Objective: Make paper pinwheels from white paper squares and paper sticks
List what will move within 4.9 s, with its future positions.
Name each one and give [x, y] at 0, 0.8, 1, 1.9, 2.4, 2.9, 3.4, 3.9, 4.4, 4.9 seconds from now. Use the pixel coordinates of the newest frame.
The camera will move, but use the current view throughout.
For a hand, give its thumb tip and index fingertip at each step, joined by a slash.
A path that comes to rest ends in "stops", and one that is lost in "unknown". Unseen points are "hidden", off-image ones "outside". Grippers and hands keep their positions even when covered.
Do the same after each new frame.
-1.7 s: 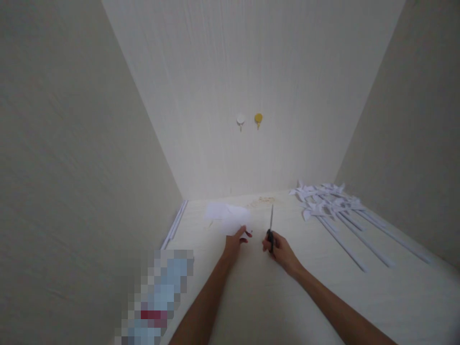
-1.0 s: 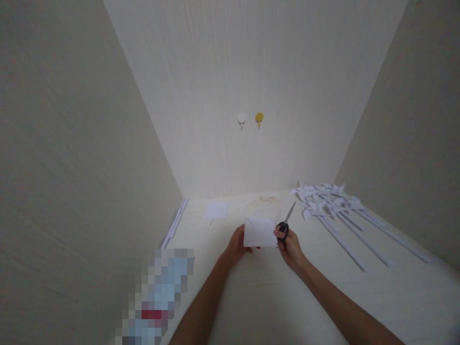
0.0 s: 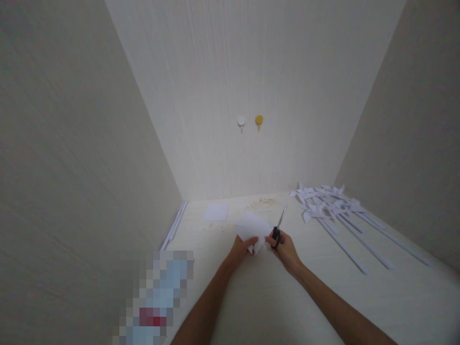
black-handled scissors: [278, 228] [274, 232] [269, 237] [271, 236] [271, 236] [271, 237] [270, 234] [260, 245] stops
white paper square with slits: [254, 231] [250, 229] [249, 229] [253, 230] [252, 230] [252, 231] [248, 228] [229, 221] stops
left hand: [258, 237]/[256, 234] [255, 235]/[253, 235] [254, 233]/[252, 234] [257, 237]/[256, 236] [258, 238]/[257, 237] [259, 238]/[258, 238] [255, 235]/[254, 238] [239, 224]/[239, 225] stops
right hand: [266, 236]/[271, 239] [260, 245]/[266, 244] [258, 253]/[263, 249] [259, 249]/[267, 247] [259, 248]/[268, 247] [259, 248]/[268, 247] [260, 245]/[266, 245] [257, 250]/[268, 258] [258, 253]/[270, 262] [258, 253]/[270, 262]

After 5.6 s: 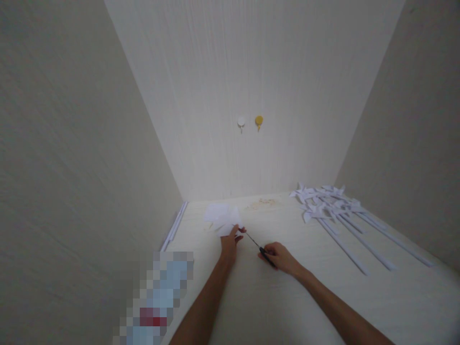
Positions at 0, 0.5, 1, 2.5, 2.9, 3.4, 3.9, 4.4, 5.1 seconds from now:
black-handled scissors: [260, 247] [260, 248] [260, 247] [262, 237] [262, 236] [260, 238] [260, 239] [260, 237] [272, 225]
right hand: [259, 253]/[270, 263] [258, 253]/[271, 263] [258, 253]/[270, 262] [262, 246]/[266, 253] [262, 246]/[265, 252] [263, 247]/[264, 249] [262, 247]/[265, 249] [263, 244]/[264, 247] [275, 232]/[275, 232]

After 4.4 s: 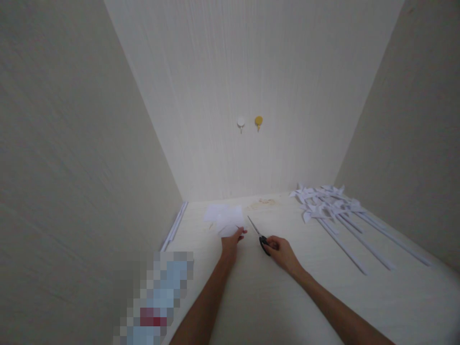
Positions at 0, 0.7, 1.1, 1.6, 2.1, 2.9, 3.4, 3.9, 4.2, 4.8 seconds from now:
black-handled scissors: [260, 237] [272, 225] [261, 212] stops
left hand: [243, 228]/[241, 227] [242, 228]/[240, 228] [242, 228]/[241, 228] [243, 229]/[241, 229] [243, 229]/[242, 229] [244, 229]/[242, 229] [244, 229]/[242, 230] [244, 229]/[242, 230] [247, 230]/[246, 231] [250, 231]/[250, 235]
right hand: [263, 244]/[264, 247] [275, 232]/[274, 232] [266, 217]/[267, 215] [263, 217]/[265, 216] [263, 217]/[265, 216] [264, 217]/[265, 217] [264, 217]/[264, 216] [265, 214]/[265, 215] [256, 224]/[256, 231] [250, 231]/[252, 241]

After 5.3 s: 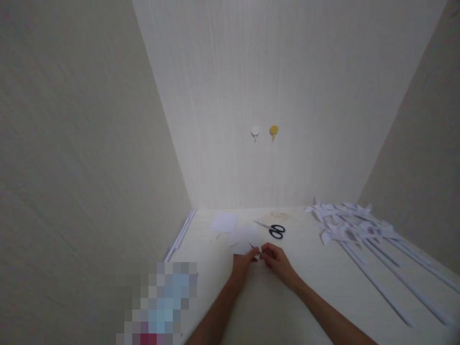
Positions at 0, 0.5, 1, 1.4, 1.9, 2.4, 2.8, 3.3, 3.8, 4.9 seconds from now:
white paper square with slits: [245, 240] [247, 239] [245, 239] [248, 240] [252, 238] [260, 242] [254, 237] stops
left hand: [258, 248]/[257, 250] [257, 247]/[256, 250] [256, 246]/[256, 248] [259, 247]/[259, 252] [243, 237]/[244, 239] [260, 249]/[260, 247] [258, 246]/[258, 248] [259, 247]/[259, 251] [257, 246]/[256, 249] [257, 246]/[255, 250]
right hand: [259, 253]/[261, 255] [260, 255]/[262, 256] [258, 255]/[261, 255] [261, 250]/[267, 256] [264, 245]/[268, 253] [275, 241]/[276, 242] [264, 245]/[264, 253] [260, 249]/[262, 261] [259, 255]/[260, 261] [258, 254]/[257, 264]

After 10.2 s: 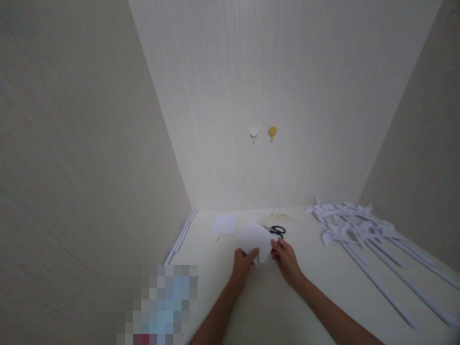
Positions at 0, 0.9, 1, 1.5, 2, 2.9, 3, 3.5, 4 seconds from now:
left hand: [259, 248]/[258, 250] [254, 245]/[250, 243] [255, 246]/[251, 242] [256, 247]/[252, 242] [258, 248]/[255, 244] [248, 241]/[247, 244] [249, 242]/[249, 245] [259, 249]/[259, 255] [259, 249]/[259, 255]
right hand: [270, 240]/[274, 248] [259, 261]/[262, 266] [258, 261]/[262, 266] [257, 258]/[262, 267] [257, 258]/[260, 266] [261, 256]/[263, 260] [263, 250]/[266, 255] [266, 244]/[269, 254] [261, 249]/[263, 262]

